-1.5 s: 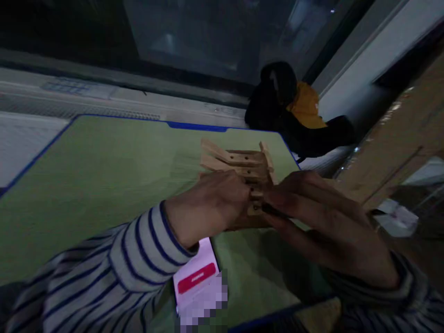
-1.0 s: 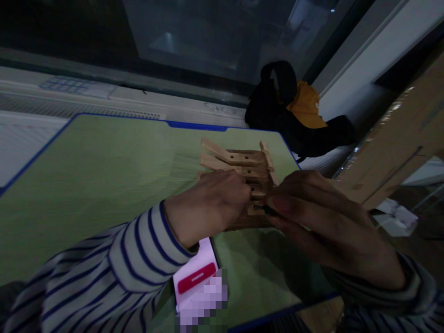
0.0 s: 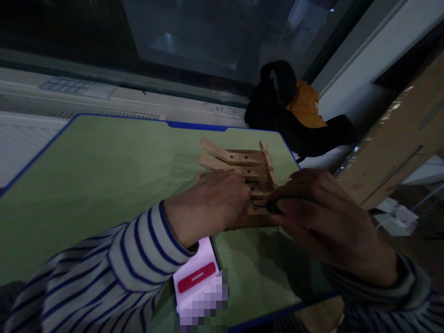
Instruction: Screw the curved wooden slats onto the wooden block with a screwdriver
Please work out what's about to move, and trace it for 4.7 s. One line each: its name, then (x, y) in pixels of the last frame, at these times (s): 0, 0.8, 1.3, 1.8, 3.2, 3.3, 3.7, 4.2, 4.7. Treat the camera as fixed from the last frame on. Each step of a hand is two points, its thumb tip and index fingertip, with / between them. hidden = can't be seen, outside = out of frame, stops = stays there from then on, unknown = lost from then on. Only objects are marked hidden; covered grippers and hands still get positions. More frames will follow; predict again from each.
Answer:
small black-handled screwdriver: (273, 207) (271, 207) (274, 204) (266, 203) (268, 203) (267, 203) (271, 202) (258, 207) (258, 204)
right hand: (279, 217)/(268, 206) (279, 221)/(270, 205) (275, 216)/(267, 204) (274, 216)/(263, 202) (273, 214)/(261, 201) (274, 215)/(263, 202) (269, 211)/(260, 190) (272, 216)/(256, 201) (271, 216)/(255, 205)

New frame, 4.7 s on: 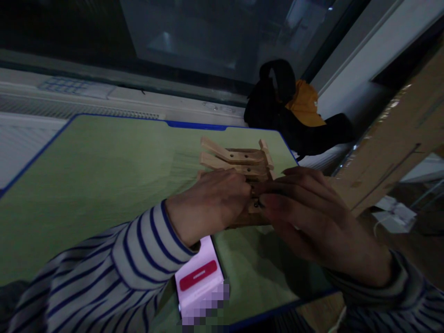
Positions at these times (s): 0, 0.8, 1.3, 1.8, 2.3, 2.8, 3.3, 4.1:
small black-handled screwdriver: (259, 203) (267, 201) (268, 201) (270, 200) (272, 200) (268, 203) (272, 199) (273, 199)
left hand: (252, 200)/(247, 210) (256, 202)/(249, 206) (254, 202)/(249, 207) (258, 202)/(251, 205) (257, 205)/(249, 208) (252, 202)/(247, 209) (251, 203)/(245, 203) (259, 205)/(257, 203)
right hand: (271, 214)/(257, 203) (272, 212)/(260, 194) (273, 212)/(264, 194) (270, 213)/(265, 195) (270, 212)/(266, 194) (268, 211)/(258, 196) (281, 212)/(275, 190) (269, 211)/(264, 190)

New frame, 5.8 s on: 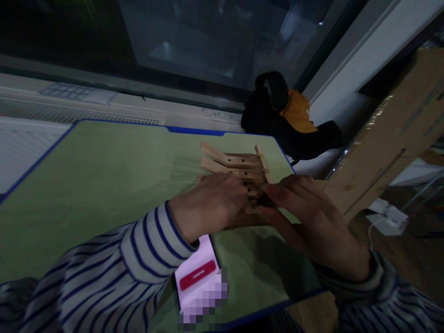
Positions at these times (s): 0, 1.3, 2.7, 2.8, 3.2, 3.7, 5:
small black-handled screwdriver: (266, 201) (270, 195) (275, 193) (276, 194) (275, 193) (264, 192) (270, 196)
left hand: (259, 207)/(253, 206) (272, 208)/(260, 209) (240, 212)/(235, 205) (241, 213)/(235, 208) (242, 209)/(234, 210) (265, 207)/(262, 203) (272, 209)/(257, 206)
right hand: (269, 211)/(265, 191) (273, 211)/(266, 186) (268, 205)/(273, 188) (270, 204)/(274, 187) (269, 205)/(274, 187) (268, 207)/(261, 182) (267, 210)/(270, 189)

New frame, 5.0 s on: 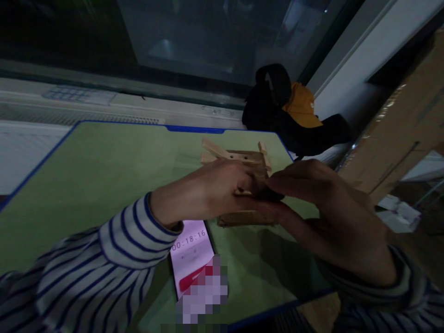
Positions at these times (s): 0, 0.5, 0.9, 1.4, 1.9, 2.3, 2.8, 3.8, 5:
small black-handled screwdriver: (270, 195) (274, 193) (274, 192) (271, 195) (272, 191) (275, 192) (270, 195) (269, 195) (260, 197)
left hand: (273, 209)/(258, 205) (271, 207)/(253, 208) (271, 207)/(262, 202) (269, 205)/(268, 209) (268, 204)/(268, 202) (270, 205)/(267, 204) (250, 214)/(242, 212) (246, 202)/(238, 205) (247, 201)/(246, 200)
right hand: (268, 209)/(270, 188) (268, 209)/(268, 183) (267, 206)/(268, 186) (269, 209)/(262, 185) (270, 208)/(266, 181) (266, 205)/(263, 184) (271, 209)/(263, 182) (269, 208)/(258, 181) (262, 213)/(248, 186)

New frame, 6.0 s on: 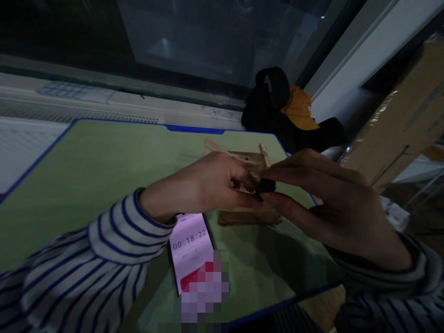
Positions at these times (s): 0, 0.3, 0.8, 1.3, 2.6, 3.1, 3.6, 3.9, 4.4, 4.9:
small black-handled screwdriver: (265, 187) (263, 188) (264, 192) (263, 192) (268, 187) (269, 189) (272, 188) stops
left hand: (263, 205)/(261, 201) (264, 204)/(252, 203) (263, 207)/(256, 209) (258, 203)/(242, 206) (258, 203)/(250, 208) (257, 200)/(254, 209) (263, 203)/(255, 207) (264, 200)/(252, 211) (263, 201)/(256, 203) (265, 206)/(253, 207)
right hand: (269, 200)/(257, 178) (268, 202)/(258, 179) (277, 205)/(248, 184) (276, 202)/(254, 189) (271, 199)/(260, 186) (276, 199)/(259, 191) (280, 201)/(259, 188) (274, 197)/(260, 189) (279, 199)/(258, 189) (276, 199)/(261, 186)

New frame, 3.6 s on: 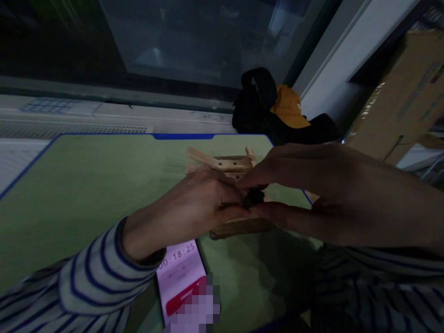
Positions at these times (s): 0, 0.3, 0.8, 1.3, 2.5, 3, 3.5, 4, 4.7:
small black-handled screwdriver: (254, 197) (254, 195) (254, 197) (257, 196) (257, 197) (257, 198) (258, 202) (253, 206) (254, 204)
left hand: (252, 211)/(244, 215) (251, 208)/(241, 220) (251, 209)/(246, 211) (254, 214)/(242, 215) (257, 215)/(256, 214) stops
right hand: (264, 211)/(240, 198) (257, 207)/(244, 199) (262, 209)/(239, 199) (259, 209)/(244, 196) (257, 210)/(243, 195) (255, 209)/(243, 199) (261, 213)/(245, 202) (266, 208)/(242, 202) (263, 215)/(249, 206)

